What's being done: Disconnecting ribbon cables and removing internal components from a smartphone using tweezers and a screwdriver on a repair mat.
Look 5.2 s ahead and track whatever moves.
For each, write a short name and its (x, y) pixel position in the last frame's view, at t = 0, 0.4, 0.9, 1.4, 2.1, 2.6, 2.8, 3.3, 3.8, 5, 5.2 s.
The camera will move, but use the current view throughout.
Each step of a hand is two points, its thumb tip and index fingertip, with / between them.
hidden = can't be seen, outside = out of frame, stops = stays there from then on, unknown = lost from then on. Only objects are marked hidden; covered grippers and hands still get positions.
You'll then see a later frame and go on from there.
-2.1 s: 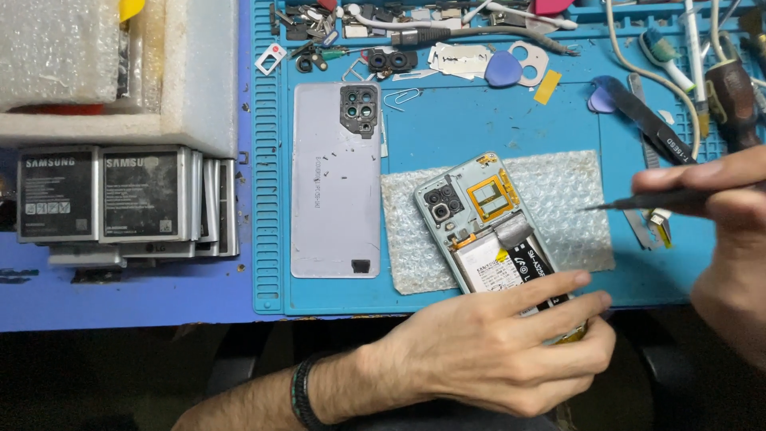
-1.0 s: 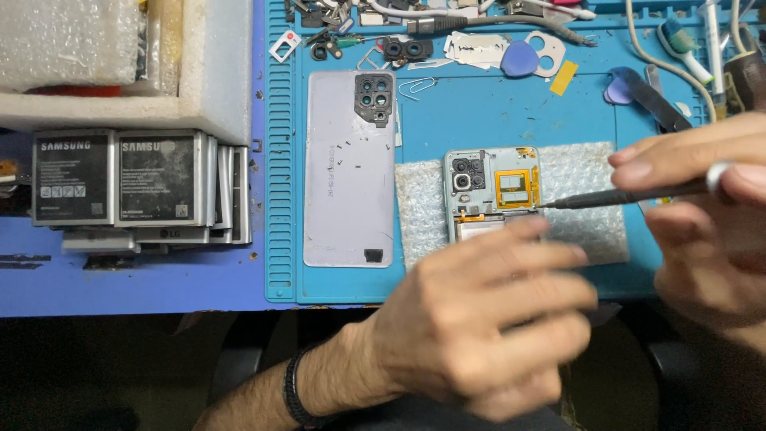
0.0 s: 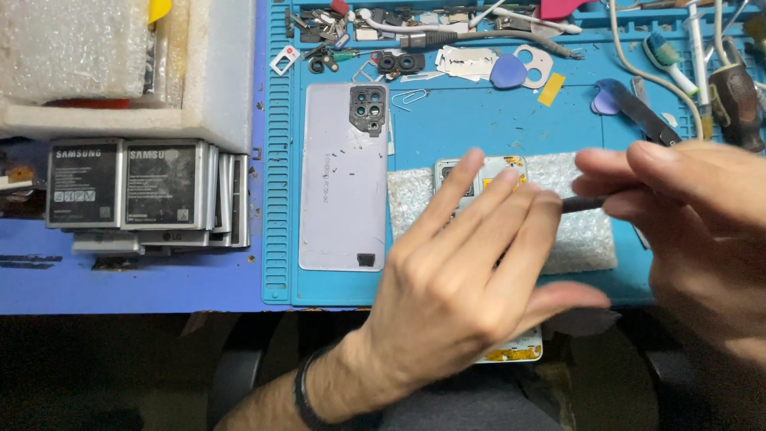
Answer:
opened light-blue smartphone: (486, 256) (483, 257) (485, 243) stops
dark precision screwdriver: (622, 198) (609, 195) (615, 187) (637, 187) (628, 173) (626, 169) (635, 181) (622, 174) (680, 147) (609, 165) (609, 165)
black tweezers: hidden hidden hidden hidden hidden hidden hidden hidden hidden (738, 263) (669, 184)
left hand: (617, 305)/(546, 207) (522, 292)/(536, 265) (510, 300)/(540, 269) (514, 301)/(541, 269) (527, 303)/(538, 269) (530, 301)/(538, 269) (531, 302)/(539, 269) (525, 302)/(538, 270) (523, 300)/(540, 271) (520, 302)/(537, 270) (529, 300)/(535, 270)
right hand: (622, 179)/(637, 158) (662, 186)/(637, 146) (654, 170)/(661, 121) (706, 170)/(683, 173) (682, 163)/(659, 142) (670, 164)/(668, 108) (675, 161)/(671, 115) (655, 159)/(656, 91) (643, 158)/(624, 105) (713, 276)/(685, 256) (675, 183)/(681, 167)

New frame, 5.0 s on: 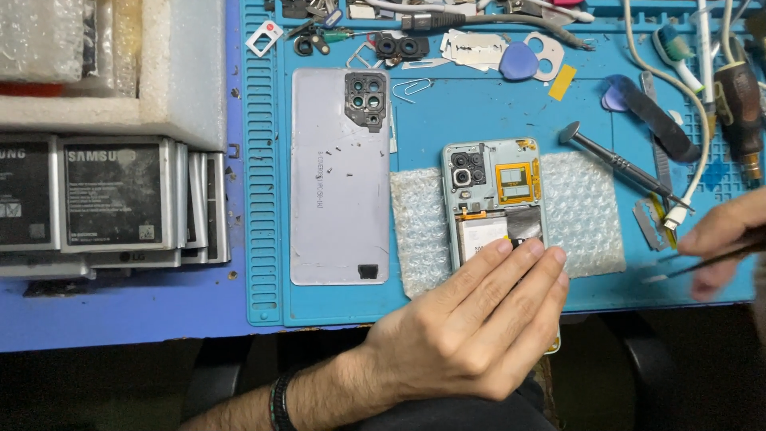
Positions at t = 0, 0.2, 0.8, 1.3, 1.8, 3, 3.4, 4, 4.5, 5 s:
dark precision screwdriver: (625, 165) (625, 165) (625, 165) (625, 165) (625, 165) (625, 165) (625, 165) (625, 167) (677, 165) (664, 177)
black tweezers: (720, 255) (674, 182) (639, 195) (636, 196) (636, 195) (617, 289) (518, 262) (524, 205) (521, 203) (525, 211)
left hand: (553, 317)/(565, 280) (561, 315)/(562, 280) (547, 299)/(559, 273) (544, 302)/(557, 274) (541, 305)/(556, 274) (588, 253)/(585, 272) (564, 257)/(555, 224) (537, 211)/(531, 193) (540, 214)/(531, 196) (538, 211)/(536, 200)
right hand: (697, 268)/(671, 249) (684, 182)/(685, 164) (595, 202)/(619, 193) (592, 201)/(608, 195) (591, 200)/(607, 197) (586, 282)/(569, 222) (624, 236)/(661, 179) (616, 168)/(622, 143) (720, 167)/(656, 135) (684, 167)/(638, 156)

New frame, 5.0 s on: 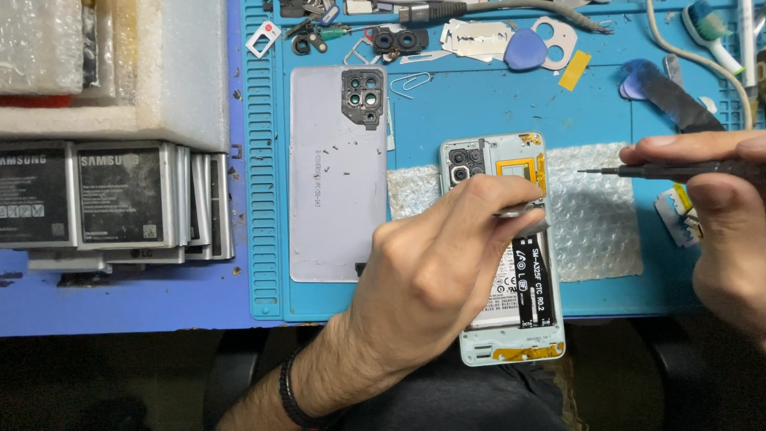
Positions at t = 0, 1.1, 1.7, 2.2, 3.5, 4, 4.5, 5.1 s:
dark precision screwdriver: (688, 171) (659, 167) (657, 174) (660, 171) (660, 162) (665, 147) (655, 165) (662, 171)
left hand: (532, 210)/(527, 199) (522, 206)/(523, 199) (518, 211)/(518, 200) (522, 210)/(519, 201) (519, 210)/(518, 208) (520, 210)/(514, 210) (518, 209)/(515, 208) (494, 214)/(514, 215)
right hand: (707, 161)/(658, 147) (673, 153)/(659, 134) (661, 153)/(644, 155) (744, 168)/(708, 142) (760, 147)/(718, 99) (761, 127)/(733, 69) (737, 126)/(691, 126) (746, 164)/(716, 168)

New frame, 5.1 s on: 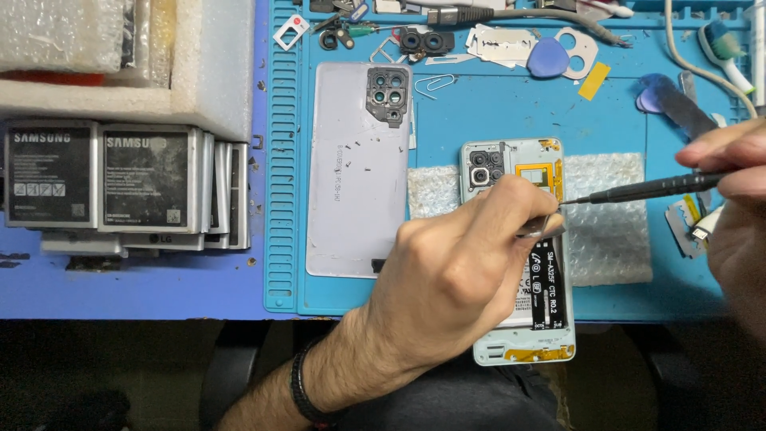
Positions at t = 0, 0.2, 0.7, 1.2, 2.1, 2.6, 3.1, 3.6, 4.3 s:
left hand: (517, 218)/(540, 220) (507, 219)/(541, 220) (545, 216)/(534, 211) (546, 215)/(538, 210) (537, 216)/(538, 216) stops
right hand: (754, 183)/(725, 185) (756, 149)/(718, 91) unknown

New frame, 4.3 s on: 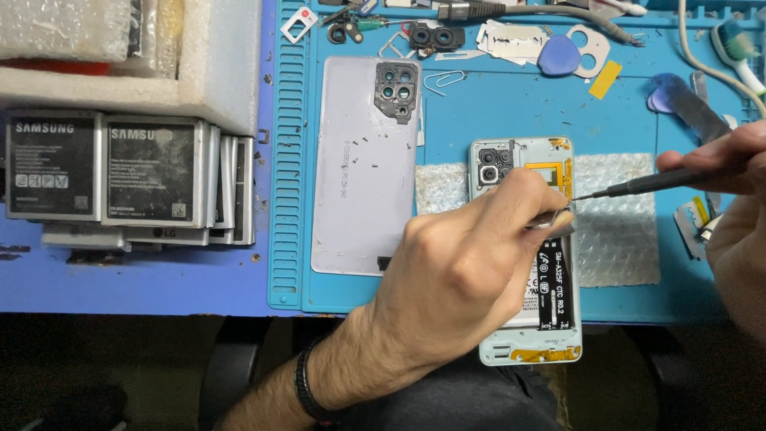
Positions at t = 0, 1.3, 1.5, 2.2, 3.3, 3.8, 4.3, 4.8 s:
dark precision screwdriver: (674, 178) (674, 165) (674, 173) hidden (440, 181) (502, 189) (566, 198) (632, 207)
black tweezers: (543, 219) (547, 218) (547, 215) (533, 220) (420, 400) (425, 216) (501, 210) (507, 209)
left hand: (546, 213)/(552, 213) (549, 212)/(553, 216) (551, 209)/(552, 213) (554, 213)/(546, 208) (440, 368)/(448, 348) (457, 232)/(448, 213) (512, 219)/(512, 203) (506, 217)/(515, 200)
right hand: outside/(716, 150) outside/(720, 69) (753, 152)/(722, 160) unknown

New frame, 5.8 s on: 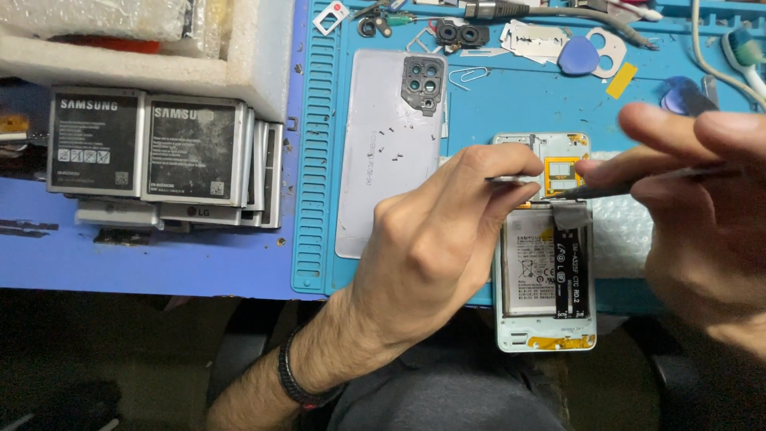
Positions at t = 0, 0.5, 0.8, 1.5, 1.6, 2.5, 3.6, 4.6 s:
dark precision screwdriver: (652, 182) (656, 179) (648, 176) (649, 190) (654, 183) (657, 167) (650, 166) (651, 170)
black tweezers: (512, 180) (509, 180) (511, 181) (523, 180) (522, 182) (542, 186) stops
left hand: (522, 183)/(527, 166) (519, 183)/(521, 169) (519, 183)/(523, 168) (526, 190)/(528, 181) (525, 192)/(528, 185) (540, 195)/(547, 183) (543, 194)/(549, 179) (541, 197)/(541, 181)
right hand: (673, 162)/(706, 126) (619, 163)/(600, 150) (645, 169)/(622, 134) (638, 195)/(708, 126) (629, 181)/(703, 112) (720, 174)/(709, 128) (725, 148)/(683, 108) (733, 161)/(692, 111)

